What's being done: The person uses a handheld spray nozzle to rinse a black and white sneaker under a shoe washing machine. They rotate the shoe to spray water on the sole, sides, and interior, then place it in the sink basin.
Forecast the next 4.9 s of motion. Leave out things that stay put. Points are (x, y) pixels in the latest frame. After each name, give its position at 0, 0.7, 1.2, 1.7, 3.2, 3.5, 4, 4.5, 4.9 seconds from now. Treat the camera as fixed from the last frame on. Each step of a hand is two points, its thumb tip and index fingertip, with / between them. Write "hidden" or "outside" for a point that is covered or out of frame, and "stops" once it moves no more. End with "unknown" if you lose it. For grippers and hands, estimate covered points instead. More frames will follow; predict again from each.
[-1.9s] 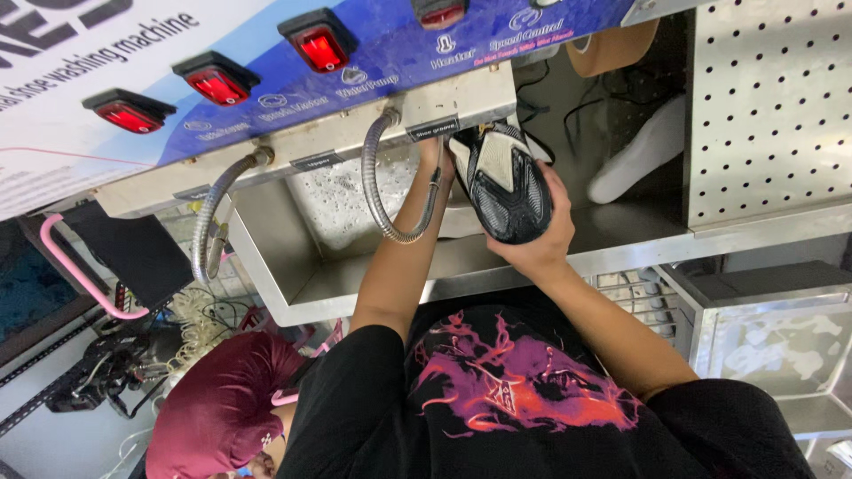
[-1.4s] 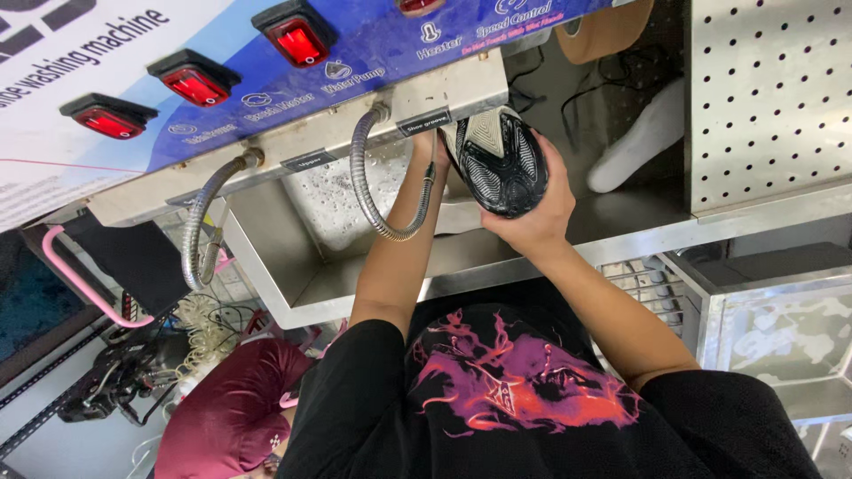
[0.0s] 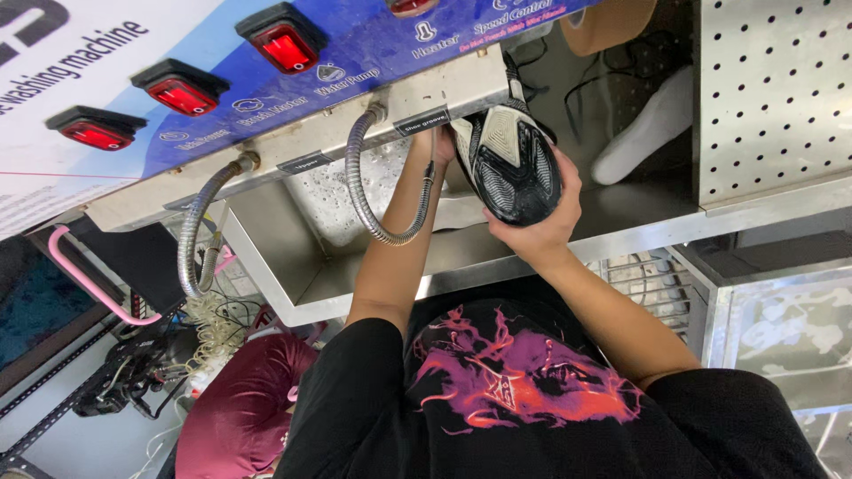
black and white sneaker: (509, 162) (498, 162) (499, 165) (503, 156) (496, 170) (498, 162) (511, 180) (529, 159) (537, 117)
left hand: (428, 77)/(452, 71) (416, 79)/(444, 68) (419, 78)/(450, 69) (421, 69)/(443, 57) (413, 82)/(428, 72) (421, 83)/(441, 76) (414, 122)/(437, 109) (406, 102)/(429, 81) (405, 94)/(424, 71)
right hand: (487, 209)/(557, 149) (479, 200)/(545, 140) (479, 208)/(545, 148) (481, 200)/(549, 138) (478, 212)/(544, 156) (476, 207)/(544, 149) (515, 246)/(564, 187) (526, 216)/(576, 139) (553, 160)/(582, 78)

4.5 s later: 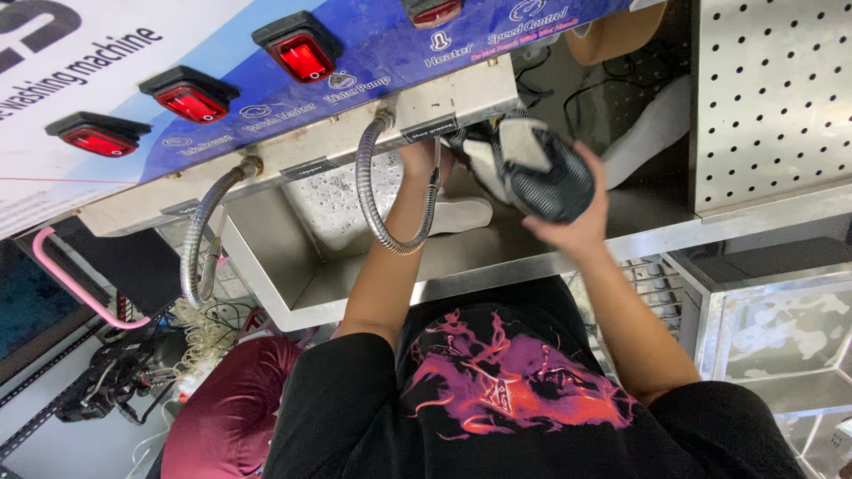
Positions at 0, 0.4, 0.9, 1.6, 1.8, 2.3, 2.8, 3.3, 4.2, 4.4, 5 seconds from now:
black and white sneaker: (527, 165) (536, 123) (536, 130) (535, 137) (536, 135) (525, 173) (531, 158) (540, 130) (523, 146) (532, 141) (518, 153)
left hand: (404, 105)/(427, 85) (404, 98)/(423, 75) (391, 107)/(407, 76) (395, 100)/(413, 76) (397, 100)/(426, 86) (396, 128)/(425, 106) (402, 124)/(426, 101) (402, 91)/(429, 73) (395, 98)/(407, 72) (404, 100)/(416, 73) (396, 92)/(412, 66)
right hand: (526, 222)/(576, 145) (553, 166)/(582, 86) (551, 176)/(583, 95) (543, 184)/(583, 101) (541, 182)/(583, 105) (548, 222)/(583, 143) (554, 207)/(587, 136) (545, 176)/(592, 108) (525, 194)/(580, 121) (534, 193)/(588, 123) (512, 204)/(570, 135)

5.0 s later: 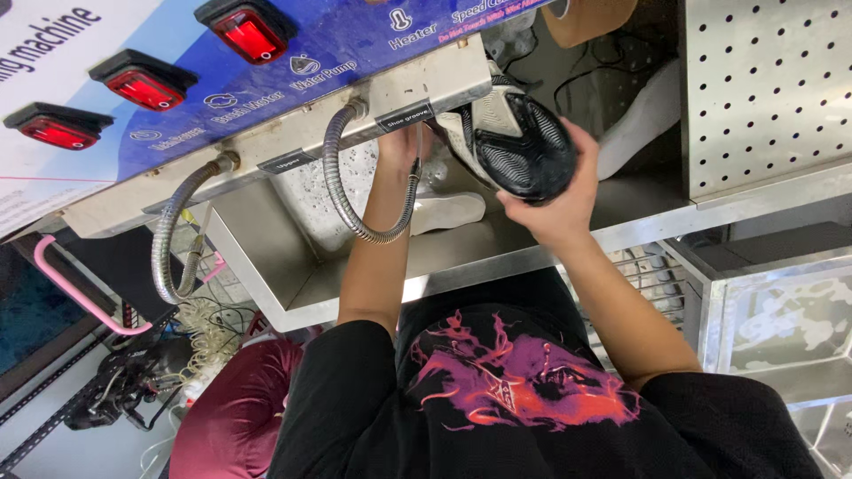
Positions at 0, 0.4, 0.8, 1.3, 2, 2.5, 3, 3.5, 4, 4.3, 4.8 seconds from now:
black and white sneaker: (509, 141) (499, 154) (506, 150) (504, 168) (521, 144) (490, 160) (464, 171) (422, 192) (409, 171) (401, 176) (406, 178)
left hand: (385, 81)/(401, 53) (386, 70)/(403, 48) (395, 66)/(425, 48) (385, 100)/(396, 79) (385, 97)/(408, 73) (366, 103)/(384, 85) (354, 105)/(380, 85) (356, 97)/(392, 78) (374, 71)/(408, 51) (375, 71)/(408, 51) (384, 67)/(414, 48)
right hand: (501, 193)/(559, 121) (490, 202)/(555, 142) (493, 200)/(560, 139) (508, 230)/(570, 168) (528, 195)/(573, 124) (485, 208)/(535, 138) (464, 223)/(510, 159) (424, 251)/(461, 194) (415, 235)/(447, 183) (410, 239)/(439, 190) (410, 239)/(436, 195)

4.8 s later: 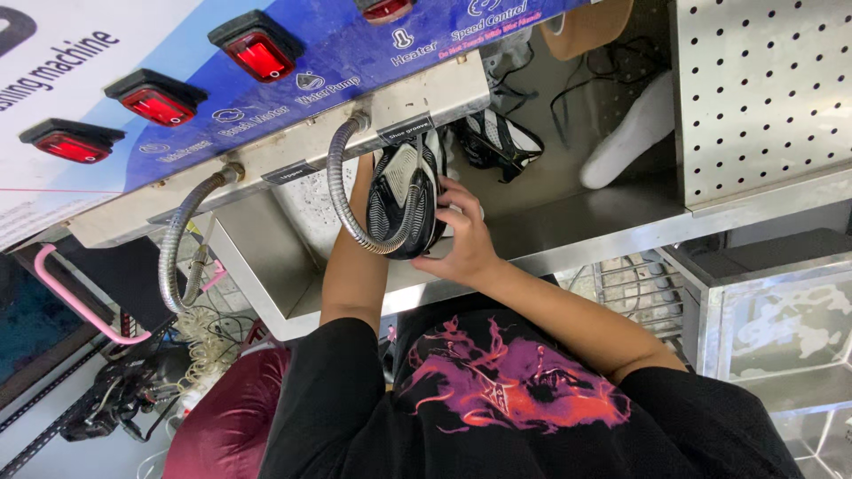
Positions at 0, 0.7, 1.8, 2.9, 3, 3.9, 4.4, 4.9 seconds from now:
black and white sneaker: (406, 192) (406, 202) (406, 176) (406, 181) (408, 182) (407, 181) (425, 192) (419, 191)
left hand: (384, 85)/(412, 68) (382, 93)/(404, 76) (420, 197)/(368, 158) (424, 208)/(372, 165) (424, 209)/(373, 165) (424, 203)/(372, 162) (411, 265)/(384, 222) (413, 257)/(393, 233)
right hand: (411, 250)/(436, 206) (439, 257)/(455, 212) (459, 67)/(426, 65) (449, 64)/(422, 62) (449, 67)/(422, 69) (449, 72)/(420, 68) (483, 113)/(439, 104) (476, 106)/(427, 102)

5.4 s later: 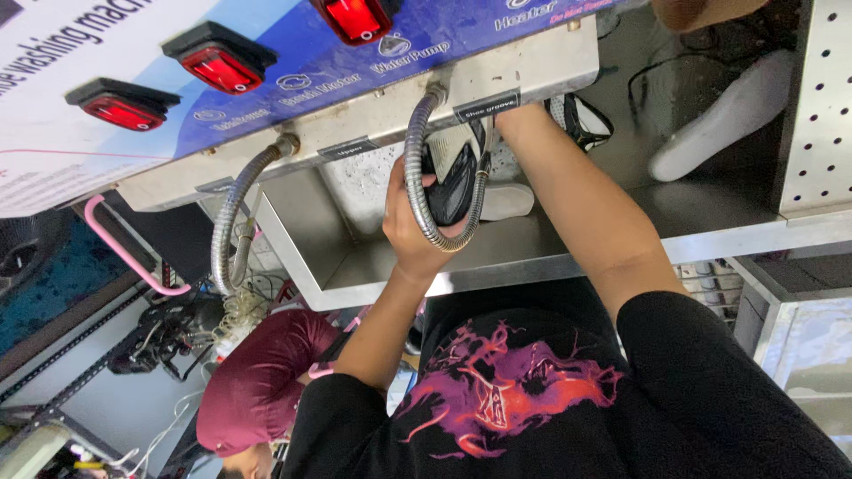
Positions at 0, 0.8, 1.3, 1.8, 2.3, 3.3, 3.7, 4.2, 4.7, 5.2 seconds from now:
black and white sneaker: (450, 173) (428, 176) (430, 168) (420, 167) (420, 169) (450, 164) (455, 160) (431, 175) (426, 179) (430, 166)
left hand: (475, 200)/(426, 177) (436, 201)/(385, 183) (437, 190)/(388, 175) (420, 197)/(368, 176) (424, 203)/(370, 183) (463, 202)/(417, 180) (451, 198)/(402, 176) (439, 205)/(387, 183) (432, 213)/(378, 197) (442, 186)/(391, 175)
right hand: (510, 14)/(466, 7) (502, 38)/(474, 32) (517, 34)/(485, 29) (518, 43)/(477, 39) (526, 55)/(494, 49) (466, 176)/(465, 173) (576, 77)/(559, 70) (528, 57)/(484, 47) (515, 57)/(481, 50) (501, 22)/(471, 12)

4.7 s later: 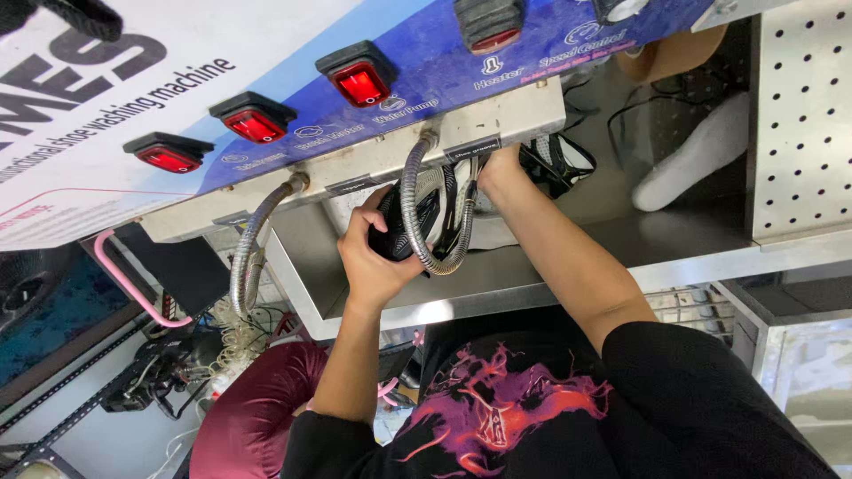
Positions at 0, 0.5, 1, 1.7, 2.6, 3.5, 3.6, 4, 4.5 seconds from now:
black and white sneaker: (423, 210) (427, 198) (419, 209) (461, 206) (432, 213) (416, 212) (424, 208) (417, 208) (421, 221)
left hand: (429, 242)/(378, 228) (438, 217)/(390, 207) (425, 238)/(376, 228) (441, 277)/(418, 232) (454, 244)/(395, 226) (425, 229)/(374, 215) (431, 227)/(380, 214) (421, 233)/(371, 219) (424, 270)/(375, 245)
right hand: (504, 100)/(473, 94) (490, 70)/(463, 62) (493, 94)/(461, 90) (527, 123)/(485, 112) (486, 89)/(460, 82) (500, 87)/(483, 80) (503, 89)/(476, 84) (503, 96)/(475, 93) (500, 115)/(467, 108)

